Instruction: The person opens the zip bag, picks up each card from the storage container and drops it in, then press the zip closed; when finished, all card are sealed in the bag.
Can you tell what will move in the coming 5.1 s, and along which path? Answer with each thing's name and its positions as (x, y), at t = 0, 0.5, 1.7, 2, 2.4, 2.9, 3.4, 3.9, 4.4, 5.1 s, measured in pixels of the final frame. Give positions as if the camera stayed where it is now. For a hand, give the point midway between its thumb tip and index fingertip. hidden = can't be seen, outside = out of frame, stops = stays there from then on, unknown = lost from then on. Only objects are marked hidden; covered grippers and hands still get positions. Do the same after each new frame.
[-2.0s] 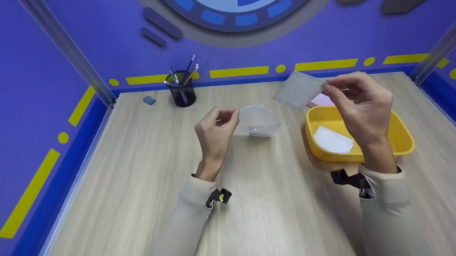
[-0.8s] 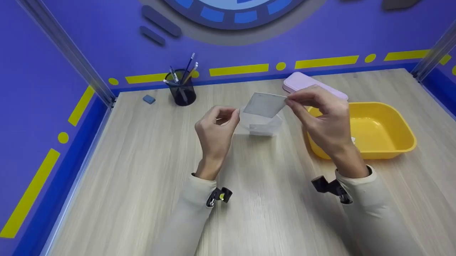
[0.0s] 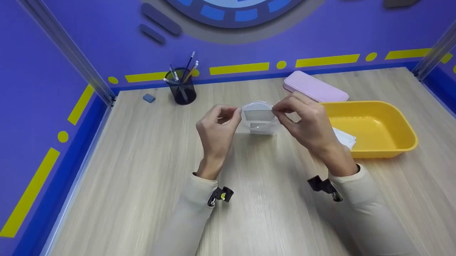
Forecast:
white card: (345, 138) (345, 138) (345, 138) (345, 138) (345, 138) (345, 138) (333, 134) (334, 132) (342, 126) (354, 103)
right hand: (278, 115) (278, 117) (317, 109) (319, 116) (326, 125) (327, 133) (328, 131) (329, 127) (329, 120) (337, 98)

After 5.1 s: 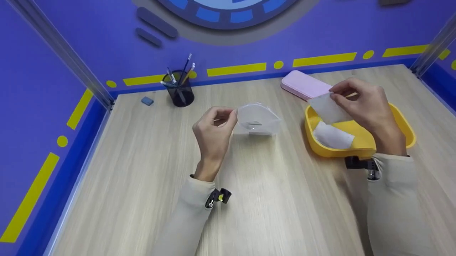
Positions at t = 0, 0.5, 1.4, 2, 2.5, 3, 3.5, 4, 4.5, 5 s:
white card: (330, 109) (313, 92) (283, 92) (264, 105) (259, 111) (256, 116) (257, 119) (256, 119) hidden hidden
right hand: (334, 97) (335, 87) (318, 91) (293, 106) (281, 110) (275, 115) (275, 116) (273, 119) (280, 117) (307, 105)

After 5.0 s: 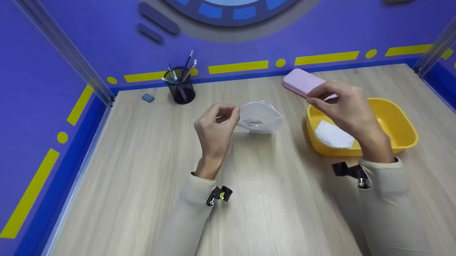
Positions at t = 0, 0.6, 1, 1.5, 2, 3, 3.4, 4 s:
white card: (333, 134) (333, 134) (333, 134) (333, 134) (331, 135) (333, 131) (339, 128) (328, 115)
right hand: (310, 103) (320, 111) (327, 118) (328, 126) (326, 131) (327, 125) (332, 117) (341, 97)

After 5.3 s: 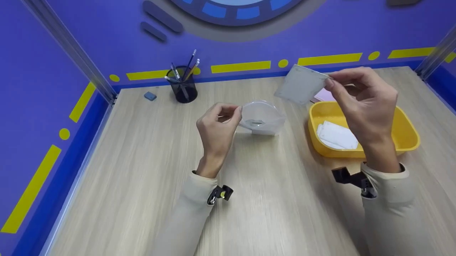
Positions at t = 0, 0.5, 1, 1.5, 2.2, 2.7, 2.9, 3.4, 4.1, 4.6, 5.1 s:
white card: (301, 85) (280, 91) (269, 104) (263, 111) (261, 116) hidden hidden hidden hidden hidden hidden
right hand: (333, 84) (316, 93) (295, 103) (283, 111) (280, 116) (284, 117) (292, 112) (311, 107) (321, 111) (326, 117) (330, 125)

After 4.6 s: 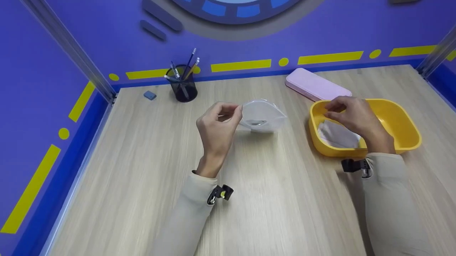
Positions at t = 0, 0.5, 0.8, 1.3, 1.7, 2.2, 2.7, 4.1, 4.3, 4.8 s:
white card: (339, 134) (339, 134) (339, 134) (335, 134) (338, 132) (343, 130) (341, 114) (303, 86) (295, 88) (280, 96)
right hand: (327, 115) (331, 124) (330, 128) (331, 130) (334, 125) (337, 117) (340, 96) (328, 87) (324, 89) (311, 97)

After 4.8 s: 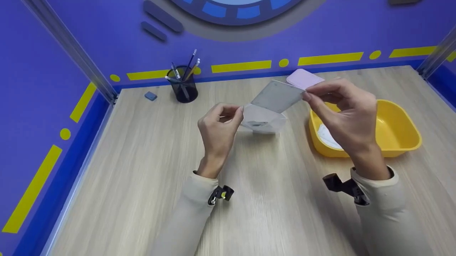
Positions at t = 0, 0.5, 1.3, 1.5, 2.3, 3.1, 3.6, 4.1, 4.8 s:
white card: (277, 97) (269, 104) (262, 115) (262, 116) hidden hidden hidden hidden hidden
right hand: (311, 98) (295, 104) (281, 114) (281, 115) (290, 113) (320, 106) (330, 111) (334, 118) (332, 130)

